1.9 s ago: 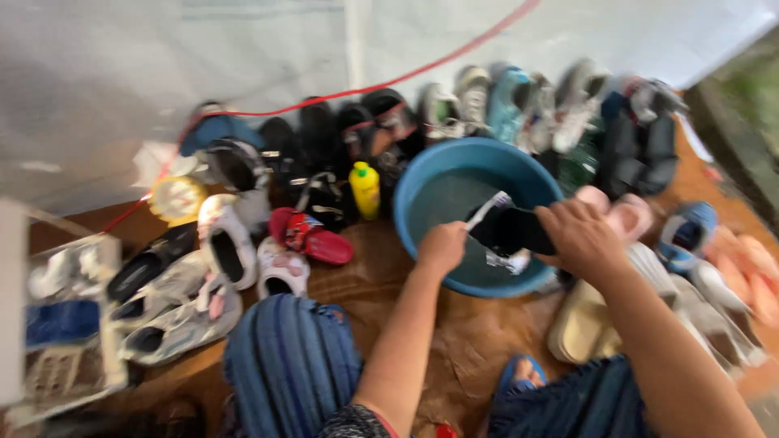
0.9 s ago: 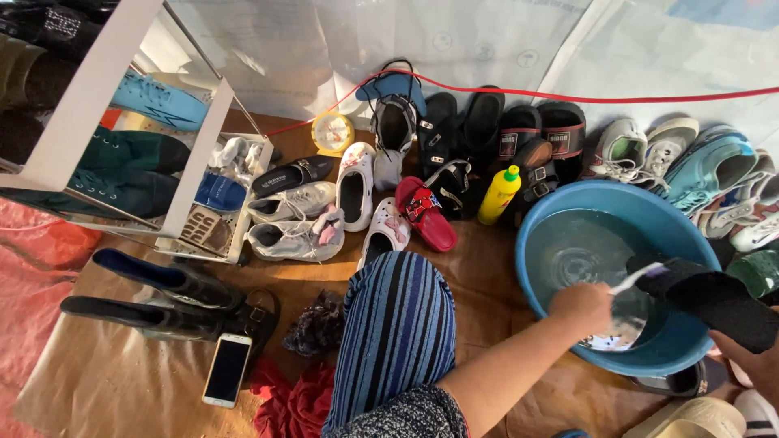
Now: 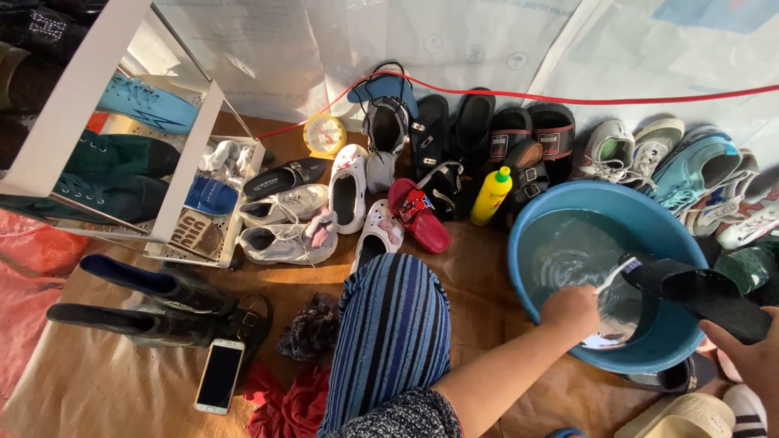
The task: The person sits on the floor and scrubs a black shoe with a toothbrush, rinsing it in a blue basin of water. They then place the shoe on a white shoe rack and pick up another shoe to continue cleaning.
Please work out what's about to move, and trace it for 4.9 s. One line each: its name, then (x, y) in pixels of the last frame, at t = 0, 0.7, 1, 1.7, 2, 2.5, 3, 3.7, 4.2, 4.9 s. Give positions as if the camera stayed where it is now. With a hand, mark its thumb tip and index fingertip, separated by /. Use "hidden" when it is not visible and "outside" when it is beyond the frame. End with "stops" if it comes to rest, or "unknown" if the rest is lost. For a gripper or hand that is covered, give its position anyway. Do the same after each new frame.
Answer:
black slide sandal: (696, 293) (698, 291) (698, 291) (685, 279) (689, 279) (690, 285) (682, 289) (684, 300) (671, 299) (670, 305)
white toothbrush: (615, 275) (630, 279) (648, 281) (622, 272) (622, 270) (621, 275) (632, 275) (616, 279) (617, 272) (622, 287)
left hand: (590, 305)/(589, 307) (607, 304)/(604, 310) (625, 315)/(616, 317) (601, 304)/(602, 307) (601, 301)/(598, 304) (599, 304)/(600, 297) (609, 304)/(612, 296) (590, 305)/(587, 307) (589, 298)/(586, 300) (593, 307)/(590, 311)
right hand: (710, 325)/(762, 307) (716, 320)/(767, 316) (715, 317)/(754, 325) (728, 312)/(743, 333) (740, 312)/(760, 335) (728, 315)/(746, 363) (722, 322)/(759, 364) (706, 331)/(730, 333) (691, 327)/(738, 328) (688, 336)/(735, 325)

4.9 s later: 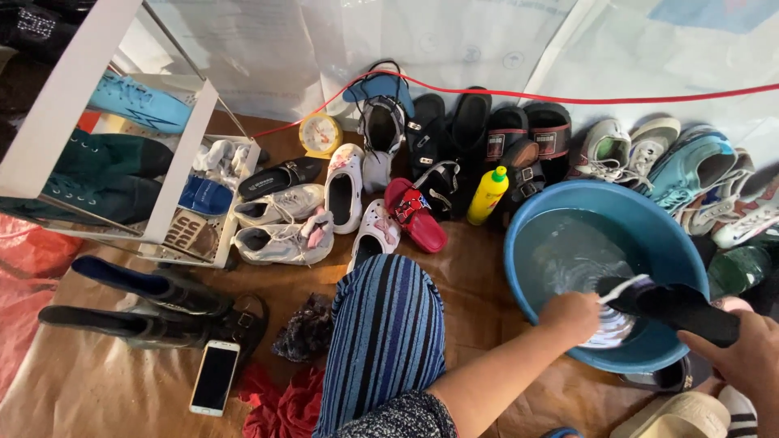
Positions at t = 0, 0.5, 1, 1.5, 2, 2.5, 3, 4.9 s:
black slide sandal: (669, 307) (661, 312) (668, 311) (679, 304) (663, 309) (667, 312) (685, 309) (652, 286)
white toothbrush: (622, 288) (618, 289) (635, 295) (643, 292) (626, 286) (640, 292) (641, 292) (625, 278)
left hand: (593, 308)/(590, 312) (590, 317)/(586, 320) (605, 325)/(599, 325) (614, 314)/(608, 321) (602, 316)/(600, 319) (607, 322)/(602, 322) (611, 312)/(609, 312) (604, 312)/(599, 316)
right hand: (688, 338)/(735, 327) (680, 343)/(719, 332) (686, 341)/(725, 330) (692, 329)/(743, 323) (678, 343)/(727, 324) (682, 348)/(729, 326) (698, 345)/(753, 318) (701, 313)/(686, 318)

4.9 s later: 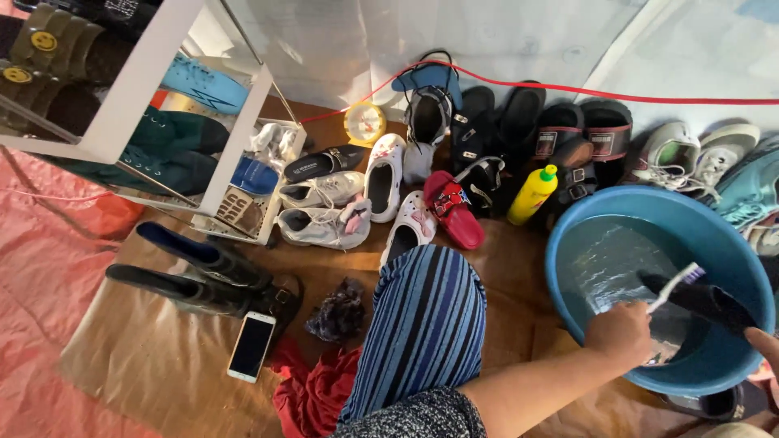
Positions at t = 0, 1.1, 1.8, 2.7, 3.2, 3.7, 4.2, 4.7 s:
white toothbrush: (672, 287) (652, 282) (669, 294) (653, 289) (667, 297) (679, 309) (671, 301) (653, 287)
left hand: (645, 320)/(638, 325) (637, 316)/(632, 321) (645, 326)/(642, 332) (639, 324)/(635, 328) (647, 332)/(642, 338) (655, 338)/(651, 345) (649, 335)/(646, 336) (641, 324)/(639, 330)
right hand: (754, 334)/(737, 338) (759, 333)/(764, 349) (754, 333)/(772, 363) (746, 339)/(761, 372) (757, 337)/(772, 370) (765, 335)/outside (759, 337)/(778, 374) (749, 335)/(768, 368)

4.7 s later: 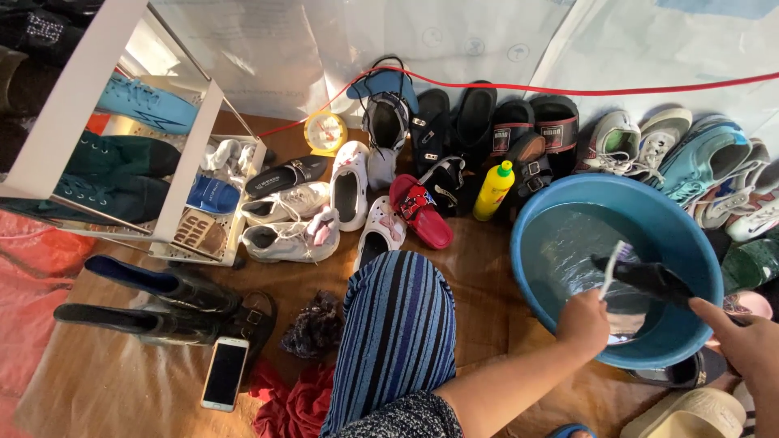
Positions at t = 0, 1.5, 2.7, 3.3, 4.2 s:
black slide sandal: (648, 279) (673, 279) (677, 310) (659, 316) (691, 339)
white toothbrush: (611, 268) (617, 263) (634, 283) (624, 285) (607, 282)
left hand: (604, 304)/(602, 309) (606, 295)/(600, 285) (600, 296)/(601, 293) (590, 293)/(590, 292) (575, 295)/(574, 299)
right hand: (701, 304)/(721, 332) (720, 302)/(728, 342) (691, 344)/(733, 305) (673, 351)/(700, 300) (714, 376)/(749, 336)

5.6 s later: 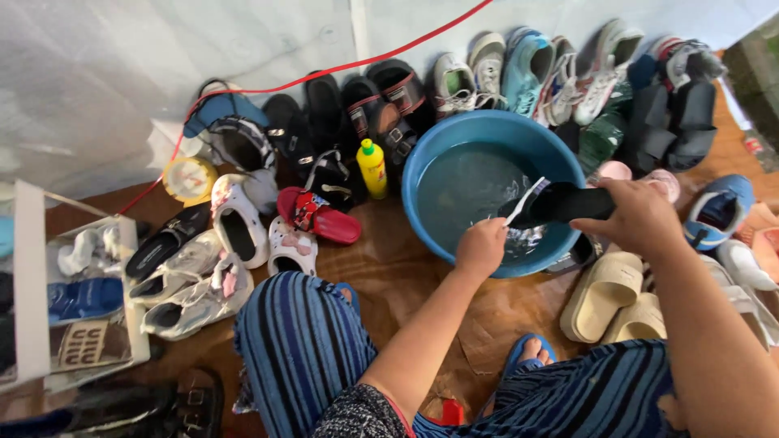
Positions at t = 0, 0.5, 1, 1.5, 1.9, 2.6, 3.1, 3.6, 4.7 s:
black slide sandal: (557, 204) (566, 194) (569, 199) (562, 195) (551, 197) (545, 201) (542, 202) (542, 201) (566, 198)
white toothbrush: (523, 201) (499, 199) (521, 204) (513, 203) (508, 199) (525, 198) (522, 203) (492, 197) (508, 205)
right hand: (580, 226)/(602, 192) (587, 217)/(614, 192) (582, 217)/(619, 200) (581, 206)/(623, 208) (588, 191)/(614, 228) (577, 194)/(604, 223) (577, 189)/(601, 216) (580, 195)/(601, 220) (596, 215)/(614, 192)

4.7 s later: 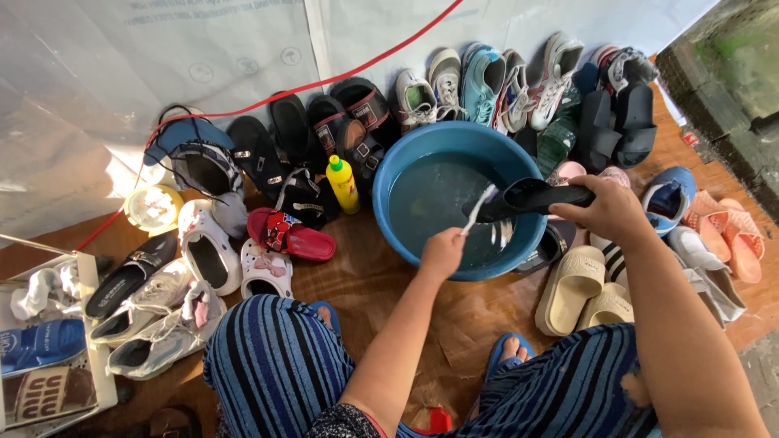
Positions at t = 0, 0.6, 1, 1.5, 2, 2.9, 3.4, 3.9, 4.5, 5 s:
black slide sandal: (529, 198) (516, 211) (493, 229) (485, 223) (505, 197) (514, 201) (515, 200) stops
white toothbrush: (477, 209) (477, 212) (466, 203) (464, 198) (474, 192) (479, 194) (462, 199) (465, 202) (467, 202) (469, 208)
left hand: (460, 237)/(466, 238) (458, 237)/(461, 239) (463, 234)/(460, 243) (460, 232)/(459, 243) (456, 217)/(459, 237) (457, 218)/(458, 237) (450, 224)/(452, 243) (453, 227)/(457, 246) (458, 226)/(462, 247) (463, 230)/(469, 252)
right hand: (558, 213)/(573, 190) (538, 229)/(548, 186) (512, 251)/(501, 205) (500, 236)/(513, 201) (532, 213)/(546, 198) (542, 215)/(556, 199) (543, 202)/(558, 202) (550, 193)/(564, 203) (549, 196)/(562, 206) (556, 190)/(566, 205)

